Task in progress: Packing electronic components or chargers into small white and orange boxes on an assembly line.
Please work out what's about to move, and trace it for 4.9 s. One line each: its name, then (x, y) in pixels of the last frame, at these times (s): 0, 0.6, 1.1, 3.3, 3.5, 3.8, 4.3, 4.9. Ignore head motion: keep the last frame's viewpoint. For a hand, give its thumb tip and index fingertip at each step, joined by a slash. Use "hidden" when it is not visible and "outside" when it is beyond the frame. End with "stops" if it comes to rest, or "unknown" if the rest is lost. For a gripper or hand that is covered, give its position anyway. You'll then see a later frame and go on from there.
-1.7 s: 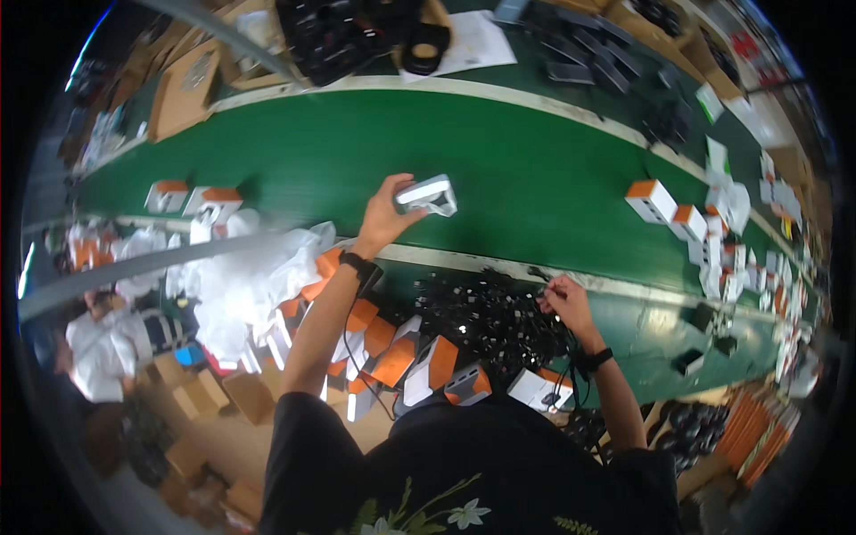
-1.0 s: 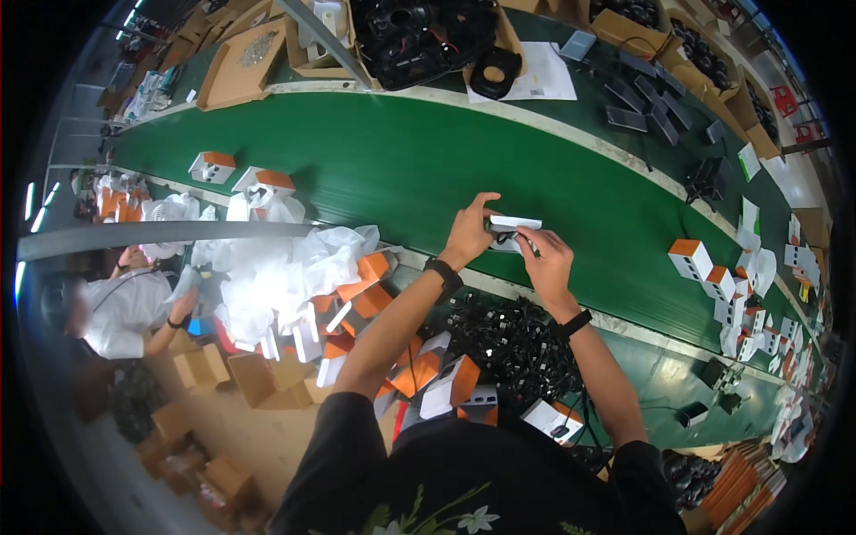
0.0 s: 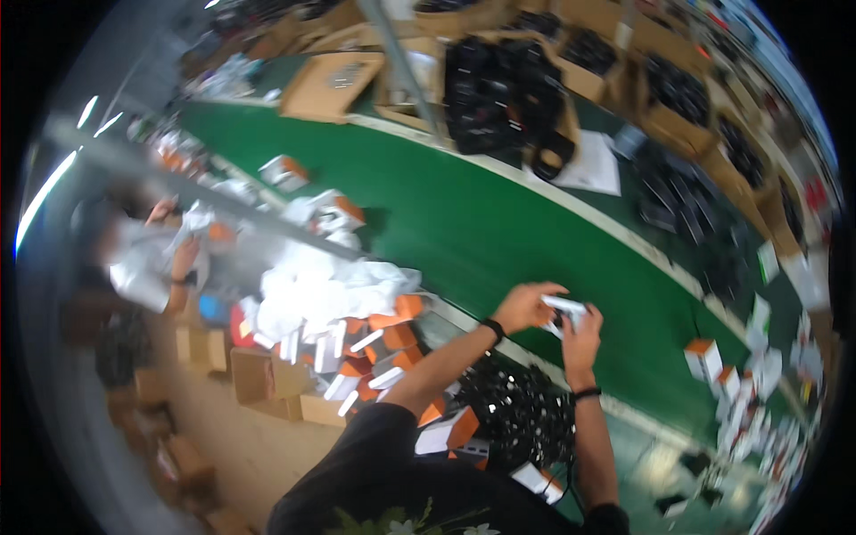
small white and orange box: (563, 313) (544, 342) (548, 333) (648, 317) (652, 341) stops
small white and orange box: (338, 210) (338, 210) (338, 210) (338, 210) (338, 210) (416, 247) (496, 294) (513, 293)
left hand: (552, 317)/(565, 294) (557, 326)/(576, 306) (554, 324)/(572, 310) (500, 255)/(495, 220) (379, 223)/(368, 191) (403, 237)/(409, 229) (499, 275)/(509, 263) (504, 293)/(492, 271)
right hand: (569, 317)/(582, 307) (572, 328)/(579, 325) (567, 333)/(573, 327) (638, 340)/(655, 327) (623, 342)/(629, 328) (550, 413)/(554, 399) (562, 409)/(565, 404) (572, 415)/(569, 402)

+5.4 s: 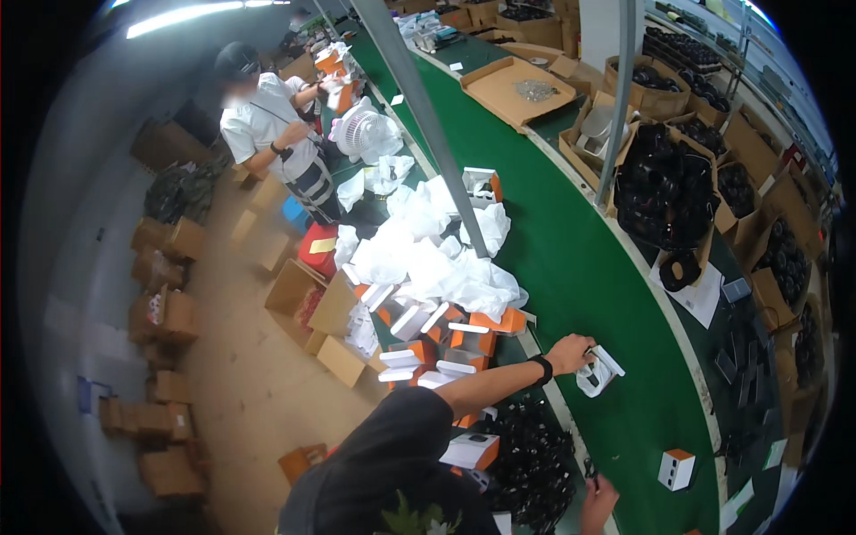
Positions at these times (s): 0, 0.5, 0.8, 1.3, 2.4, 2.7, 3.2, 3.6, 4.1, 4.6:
small white and orange box: (599, 369) (598, 375) (614, 378) (612, 379) (631, 408) (620, 423) (609, 422) (609, 427) (610, 437) (663, 431)
bundled black cable: (591, 473) (598, 375) (602, 371) hidden hidden hidden hidden hidden hidden hidden
left hand: (593, 358)/(595, 348) (587, 368)/(592, 353) (592, 374)/(596, 358) (592, 395)/(613, 361) (601, 400)/(615, 389) (600, 417)/(625, 413) (595, 425)/(617, 414) (591, 426)/(612, 421) (587, 432)/(616, 425) (551, 247)/(571, 227)
right hand: (589, 482)/(595, 475) (599, 389)/(605, 385) (605, 384)/(610, 378) (610, 393)/(615, 386) (601, 424)/(611, 406) (609, 428)/(632, 422) (603, 434)/(618, 418) (597, 436)/(612, 424) (594, 438)/(614, 428) (637, 436)/(656, 431)

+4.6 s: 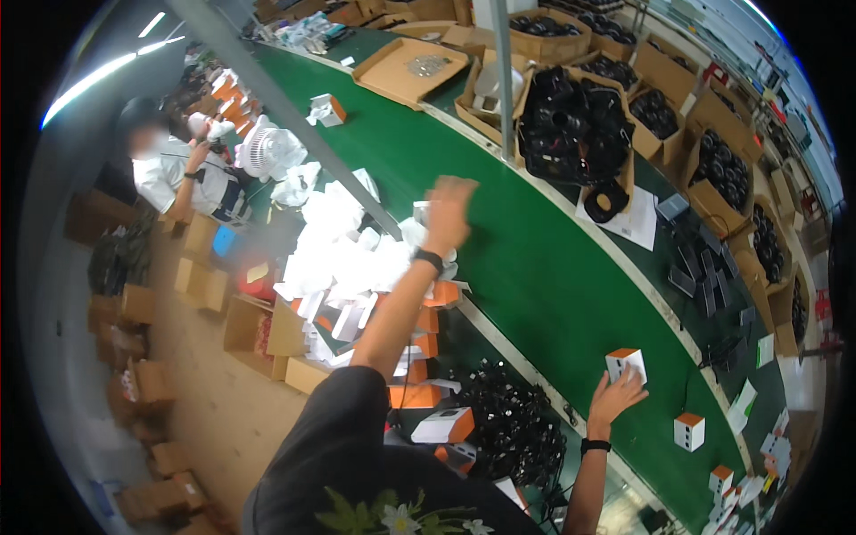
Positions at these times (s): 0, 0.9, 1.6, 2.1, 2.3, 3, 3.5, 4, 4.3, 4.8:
small white and orange box: (625, 366) (670, 431) stops
small white and orange box: (424, 214) (544, 329) (546, 322) (546, 336) (553, 342) (555, 351) (556, 353) (555, 344) (562, 355) (572, 357)
crumpled white plastic bag: (417, 237) (417, 237) (417, 237) (417, 237) (417, 237) (417, 237) (417, 237) (495, 269) (524, 265) hidden
bundled black cable: hidden (546, 418) (535, 325) hidden hidden hidden hidden hidden hidden hidden
left hand: (464, 214)/(479, 190) (535, 330)/(552, 289) (538, 334)/(529, 301) (538, 339)/(536, 329) (541, 342)/(546, 325) (536, 359)/(555, 354) (540, 365)/(564, 344) (506, 292)/(508, 270) (508, 271)/(512, 257) (307, 243)/(291, 244)
right hand: (608, 373)/(626, 364) (535, 420)/(544, 417) (543, 340)/(549, 325) (544, 351)/(560, 340) (544, 357)/(555, 348) (553, 368)/(559, 354) (556, 369)/(568, 347) (544, 376)/(554, 344) (543, 385)/(560, 346) (552, 392)/(578, 344)

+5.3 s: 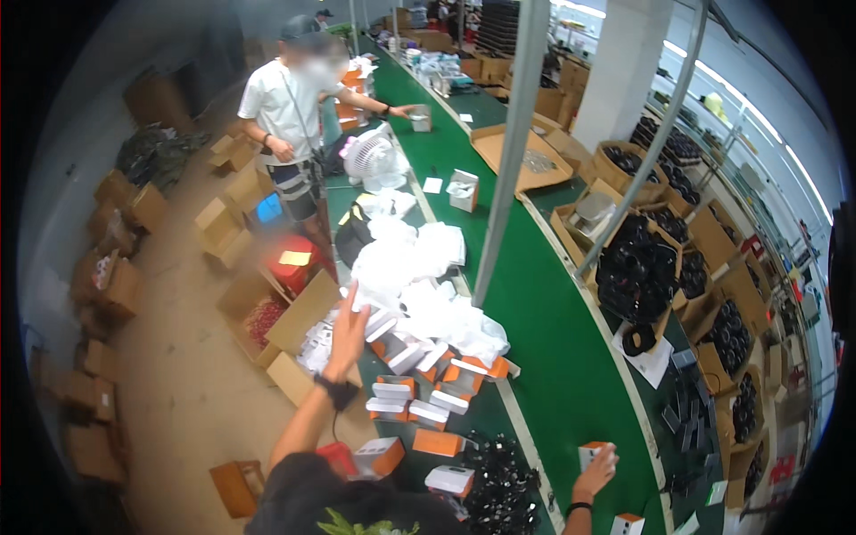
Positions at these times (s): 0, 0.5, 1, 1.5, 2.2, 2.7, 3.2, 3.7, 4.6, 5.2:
small white and orange box: (595, 456) (637, 521) stops
small white and orange box: hidden hidden (357, 433) (357, 433) (357, 433) (357, 433) (357, 433) (357, 433) (354, 433) (276, 417)
left hand: (368, 308)/(355, 286) (388, 427)/(399, 415) outside (415, 515)/(454, 505) (356, 499)/(359, 483) (362, 489)/(361, 479) (387, 454)/(389, 442) (404, 440)/(405, 437) (370, 438)/(348, 415) (293, 424)/(278, 384)
right hand: (598, 465)/(613, 445) (559, 525)/(578, 513) outside outside outside outside outside outside outside unknown

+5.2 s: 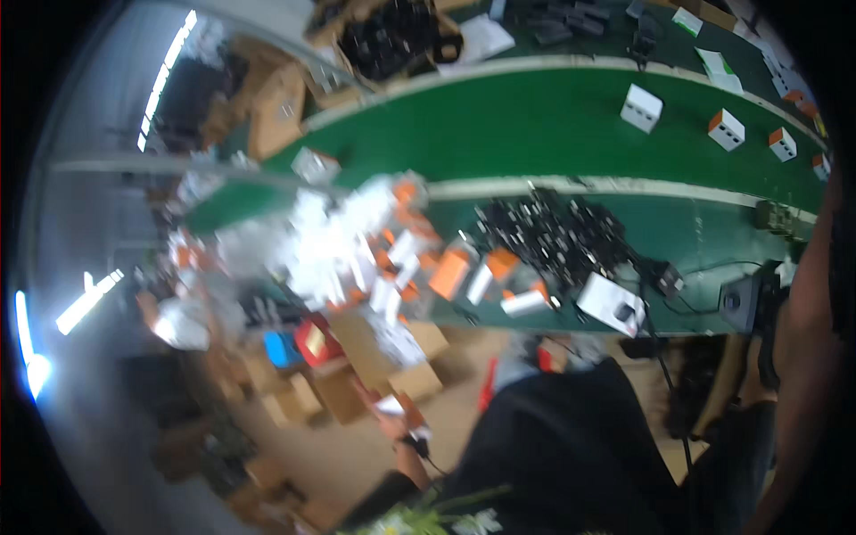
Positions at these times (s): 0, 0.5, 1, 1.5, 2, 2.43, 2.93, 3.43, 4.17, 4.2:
small white and orange box: (316, 166) (316, 166) (316, 166) (316, 166) (316, 166) (316, 166) (316, 166) (352, 164) (432, 155) (438, 153)
small white and orange box: (399, 412) (318, 341) (284, 271) hidden hidden hidden hidden hidden hidden hidden
left hand: (413, 402)/(377, 397) (341, 324)/(292, 321) (298, 259)/(270, 257) (466, 276)/(466, 257) (566, 264)/(551, 237) (429, 246)/(416, 227) (385, 155)/(360, 146) (355, 171)/(353, 166) (430, 159)/(431, 154) (435, 158)/(437, 151)

